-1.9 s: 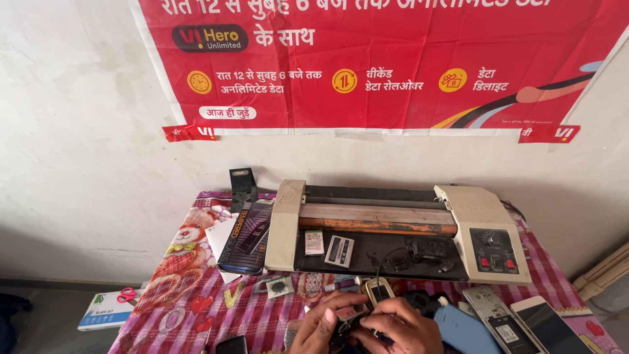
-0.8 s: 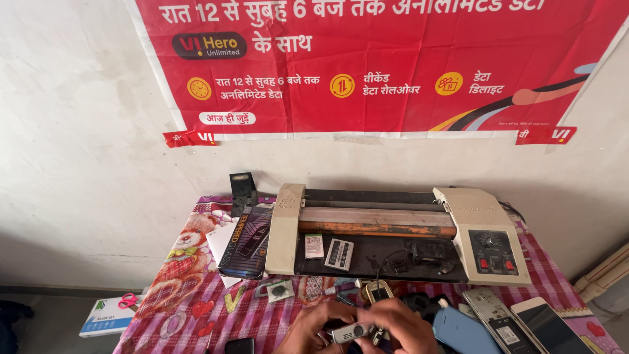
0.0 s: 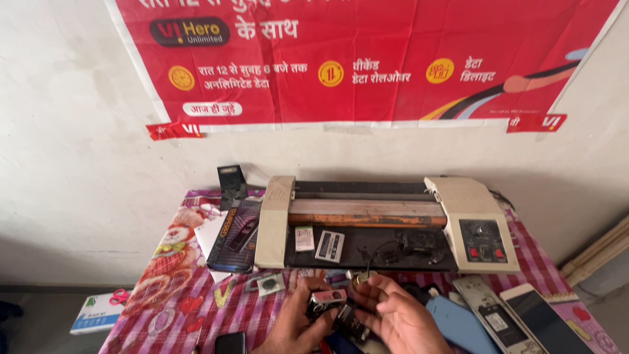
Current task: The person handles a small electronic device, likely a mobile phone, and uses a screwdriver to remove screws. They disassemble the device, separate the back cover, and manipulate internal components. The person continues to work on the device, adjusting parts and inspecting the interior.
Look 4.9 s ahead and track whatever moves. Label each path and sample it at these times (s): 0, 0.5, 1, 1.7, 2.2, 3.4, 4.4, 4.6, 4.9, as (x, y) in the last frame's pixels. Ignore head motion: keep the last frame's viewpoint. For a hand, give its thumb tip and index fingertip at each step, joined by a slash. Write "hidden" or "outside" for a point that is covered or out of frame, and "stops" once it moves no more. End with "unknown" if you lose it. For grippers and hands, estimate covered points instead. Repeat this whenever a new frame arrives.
small silver mobile phone: (326, 299) (324, 291) (325, 294) (326, 308) (352, 314) (367, 316) (348, 308) (350, 315) (349, 323)
small black-handled tool: (386, 336) outside (364, 353) hidden hidden hidden hidden hidden hidden
left hand: (333, 314)/(329, 294) (331, 303)/(325, 282) (332, 306)/(327, 283) (307, 279)/(332, 259) (343, 307)/(350, 276) (355, 318)/(347, 279) (343, 323)/(355, 288) (349, 334)/(354, 297) (347, 341)/(360, 304)
right hand: (386, 301)/(373, 284) outside outside/(353, 353) (362, 311)/(365, 292) (357, 314)/(359, 282) (387, 290)/(368, 286) (363, 312)/(365, 288) (367, 315)/(367, 296) (371, 319)/(371, 309)

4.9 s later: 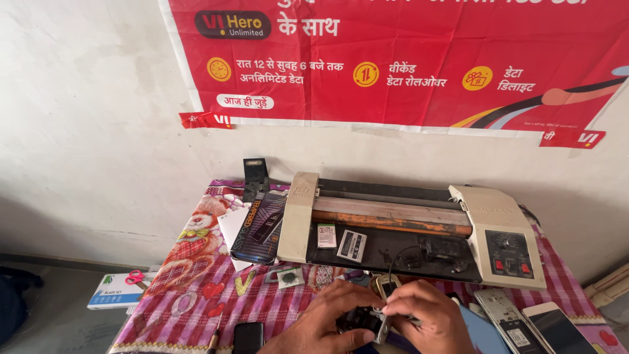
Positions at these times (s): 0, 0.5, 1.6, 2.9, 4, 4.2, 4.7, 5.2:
small silver mobile phone: (366, 323) (368, 331) (369, 338) (365, 335) (349, 304) (353, 301) (354, 307) (354, 308)
left hand: (365, 339)/(379, 304) (356, 325)/(366, 312) (363, 337)/(374, 317) (356, 341)/(365, 328) (356, 310)/(358, 297) (356, 308)/(356, 294) (361, 315)/(363, 297) (361, 314)/(361, 298)
right hand: (386, 321)/(387, 311) (382, 329)/(381, 313) (380, 340)/(384, 331) (382, 338)/(382, 328) (411, 289)/(402, 283) (382, 318)/(388, 307) (374, 319)/(373, 307) (372, 317)/(373, 299)

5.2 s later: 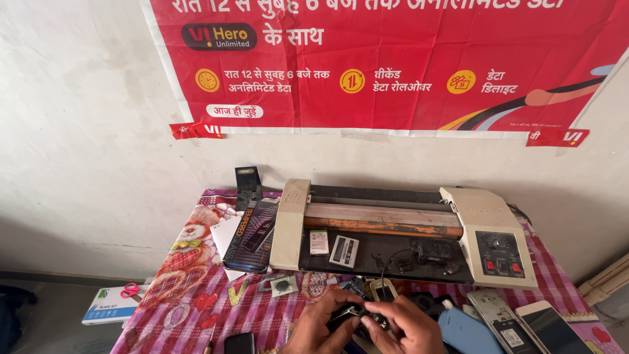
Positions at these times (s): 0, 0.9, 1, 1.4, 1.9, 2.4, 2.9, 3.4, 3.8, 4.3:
small silver mobile phone: (349, 314) (351, 324) (352, 326) (354, 328) (353, 326) (353, 327) (354, 327) (351, 324) (355, 326) (357, 325)
left hand: (356, 319)/(355, 303) (361, 330)/(350, 293) (363, 333)/(352, 294) (363, 334)/(356, 301) (357, 334)/(352, 299) (358, 334)/(353, 301) (359, 331)/(355, 303) (356, 331)/(351, 299) (363, 332)/(354, 300) (362, 334)/(358, 301)
right hand: (367, 322)/(368, 304) (400, 311)/(395, 282) (391, 316)/(387, 293) (375, 332)/(376, 305) (374, 325)/(371, 312) (370, 331)/(371, 323) (371, 338)/(369, 324) (373, 339)/(365, 324) (378, 331)/(370, 321) (381, 322)/(381, 308)

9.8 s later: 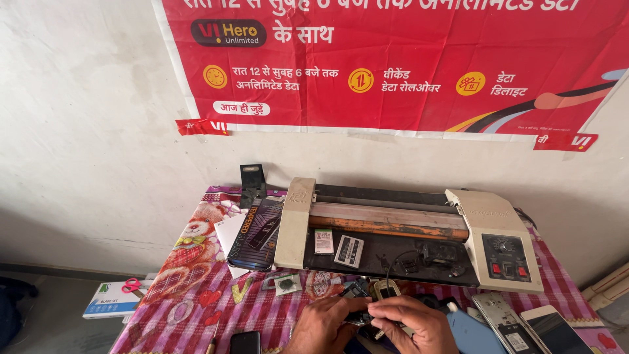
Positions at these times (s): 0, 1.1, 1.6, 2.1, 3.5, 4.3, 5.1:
left hand: (354, 327)/(363, 300) (356, 320)/(359, 302) (355, 322)/(359, 299) (355, 317)/(351, 293) (361, 318)/(357, 300) (366, 323)/(360, 299) (357, 326)/(356, 308)
right hand: (377, 322)/(372, 310) (374, 321)/(369, 311) (371, 324)/(367, 313) (365, 338)/(360, 306) (368, 320)/(366, 308) (376, 313)/(373, 313) (367, 322)/(367, 306)

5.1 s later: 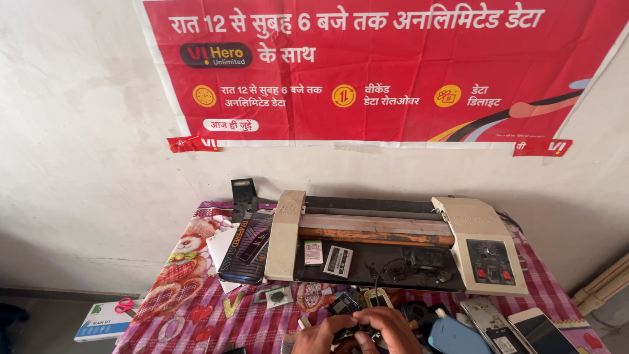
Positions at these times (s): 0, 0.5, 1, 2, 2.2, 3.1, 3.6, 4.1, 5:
small silver mobile phone: (349, 333) (342, 331) (343, 332) (338, 329) (301, 301) (308, 307) (313, 308) (322, 309) (326, 311)
black phone back housing: (345, 305) (345, 305) (345, 305) (345, 305) (345, 305) (360, 314) (365, 316) (351, 319) (347, 318)
left hand: (349, 336)/(347, 318) (346, 332)/(339, 315) (349, 330)/(341, 311) (328, 307)/(326, 302) (282, 280)/(282, 279) (284, 286)/(289, 280) (275, 287)/(299, 280) (293, 299)/(313, 288) (341, 318)/(319, 286)
right hand: (359, 332)/(358, 316) (356, 334)/(354, 313) (354, 331)/(352, 314) (352, 339)/(353, 299) (360, 327)/(366, 292) (377, 334)/(374, 298) (380, 335)/(377, 293) (370, 330)/(365, 294) (380, 331)/(377, 302)

